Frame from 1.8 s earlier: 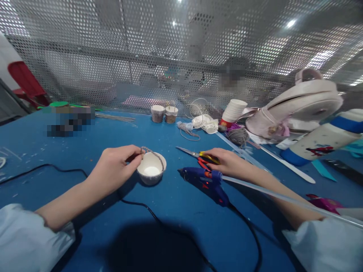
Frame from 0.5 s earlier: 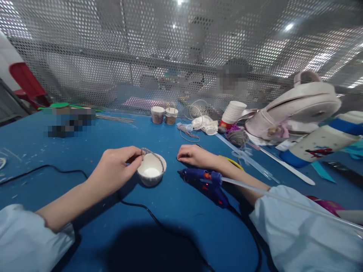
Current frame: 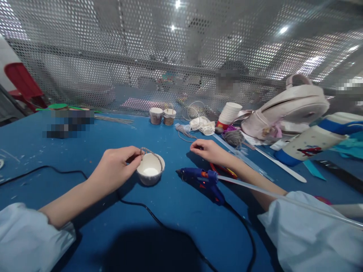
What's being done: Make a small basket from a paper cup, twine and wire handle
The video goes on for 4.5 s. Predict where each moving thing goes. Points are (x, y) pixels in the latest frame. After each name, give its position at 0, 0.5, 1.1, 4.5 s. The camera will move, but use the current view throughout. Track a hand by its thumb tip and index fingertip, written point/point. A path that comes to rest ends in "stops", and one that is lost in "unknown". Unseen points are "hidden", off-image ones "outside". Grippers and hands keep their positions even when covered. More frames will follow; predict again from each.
right hand: (191, 150)/(190, 153) (184, 155)/(184, 158) (189, 154)/(189, 157) unknown

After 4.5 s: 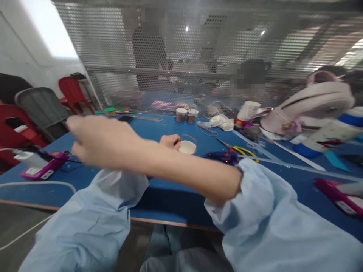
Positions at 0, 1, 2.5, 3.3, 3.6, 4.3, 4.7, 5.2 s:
twine-wrapped paper cup basket with handle: hidden (185, 152) (190, 156) (192, 157) stops
blue hot glue gun: (223, 157) (223, 158) (226, 149) stops
right hand: (76, 143)/(73, 141) (224, 164)/(221, 165) (193, 167)/(195, 152) (191, 167)/(192, 152) (191, 168)/(192, 152) stops

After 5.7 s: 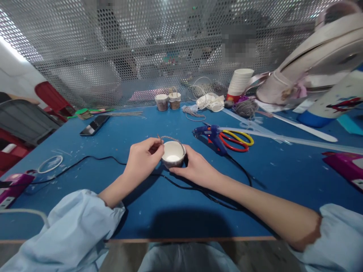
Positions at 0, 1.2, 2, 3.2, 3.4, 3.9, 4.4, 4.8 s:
twine-wrapped paper cup basket with handle: (173, 154) (172, 155) (172, 152) (163, 143) (164, 142) (160, 140) (168, 144) (159, 141)
left hand: (161, 147)/(164, 146) (159, 154)/(162, 142) (170, 166)/(172, 151) (172, 152)/(162, 137) (171, 150)/(162, 136) (166, 144)/(159, 135) (174, 149)/(166, 140) (166, 142)/(160, 137)
right hand: (171, 169)/(173, 147) (174, 168)/(178, 146) (181, 161)/(180, 145) (184, 158)/(179, 155) (177, 164)/(176, 159) (176, 162)/(175, 168) (169, 165)/(172, 169) (182, 155)/(183, 160)

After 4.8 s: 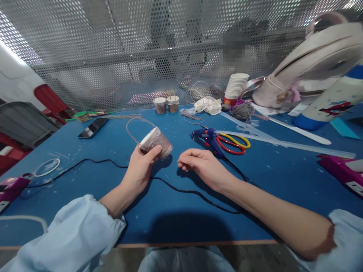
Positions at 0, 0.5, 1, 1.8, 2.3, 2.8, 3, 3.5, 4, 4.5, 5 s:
twine-wrapped paper cup basket with handle: (157, 144) (164, 147) (156, 143) (163, 149) (157, 145) (156, 145) (158, 143) (167, 140) (170, 142) stops
left hand: (164, 145)/(158, 140) (171, 149)/(165, 143) (162, 143)/(157, 140) (166, 148)/(165, 145) (161, 144)/(160, 143) (162, 145)/(158, 140) (165, 147)/(157, 137) (173, 147)/(164, 137) (161, 152)/(159, 143) (179, 162)/(179, 165) (182, 165)/(179, 176)
right hand: (179, 158)/(180, 163) (168, 167)/(171, 169) (172, 169)/(174, 174) (177, 157)/(176, 159) (175, 168)/(177, 176) (184, 150)/(186, 153) (184, 149)/(185, 151) (180, 152)/(181, 154) (182, 155)/(180, 158) (179, 163)/(170, 162) (177, 172)/(169, 170)

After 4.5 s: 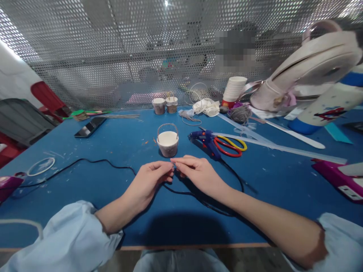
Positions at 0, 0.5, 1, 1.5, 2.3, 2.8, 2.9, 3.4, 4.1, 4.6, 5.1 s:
left hand: (175, 164)/(176, 166) (179, 167)/(175, 177) (180, 170)/(179, 178) (173, 166)/(172, 170) (176, 174)/(175, 172) (182, 176)/(178, 185) (181, 176)/(178, 186) (159, 159)/(155, 165) (166, 177)/(157, 162) (152, 143)/(145, 135) (148, 166)/(148, 157)
right hand: (176, 164)/(167, 163) (173, 174)/(165, 171) (174, 167)/(173, 173) (173, 174)/(160, 162) (173, 169)/(159, 163) (170, 181)/(160, 171) (170, 179)/(160, 171) (181, 167)/(173, 168) (200, 171)/(195, 170) (200, 173)/(195, 174) (190, 191)/(190, 192)

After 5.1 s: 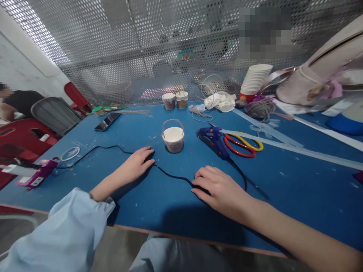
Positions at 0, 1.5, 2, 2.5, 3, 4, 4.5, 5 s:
black power cord: (172, 176) (172, 177) (171, 160) (171, 158) (172, 157) (165, 166) (167, 167) (177, 166)
left hand: (155, 160)/(156, 152) (152, 148)/(149, 157) (145, 164)/(147, 168) (163, 172)/(160, 161) (195, 209)/(194, 177) (146, 154)/(140, 144) (159, 161)/(155, 148) (175, 175)/(181, 157)
right hand: (193, 188)/(193, 189) (199, 187)/(199, 192) (201, 173)/(203, 179) (200, 170)/(202, 176) (204, 169)/(205, 174) (198, 184)/(199, 189) (188, 177)/(187, 180) (187, 142)/(179, 143)

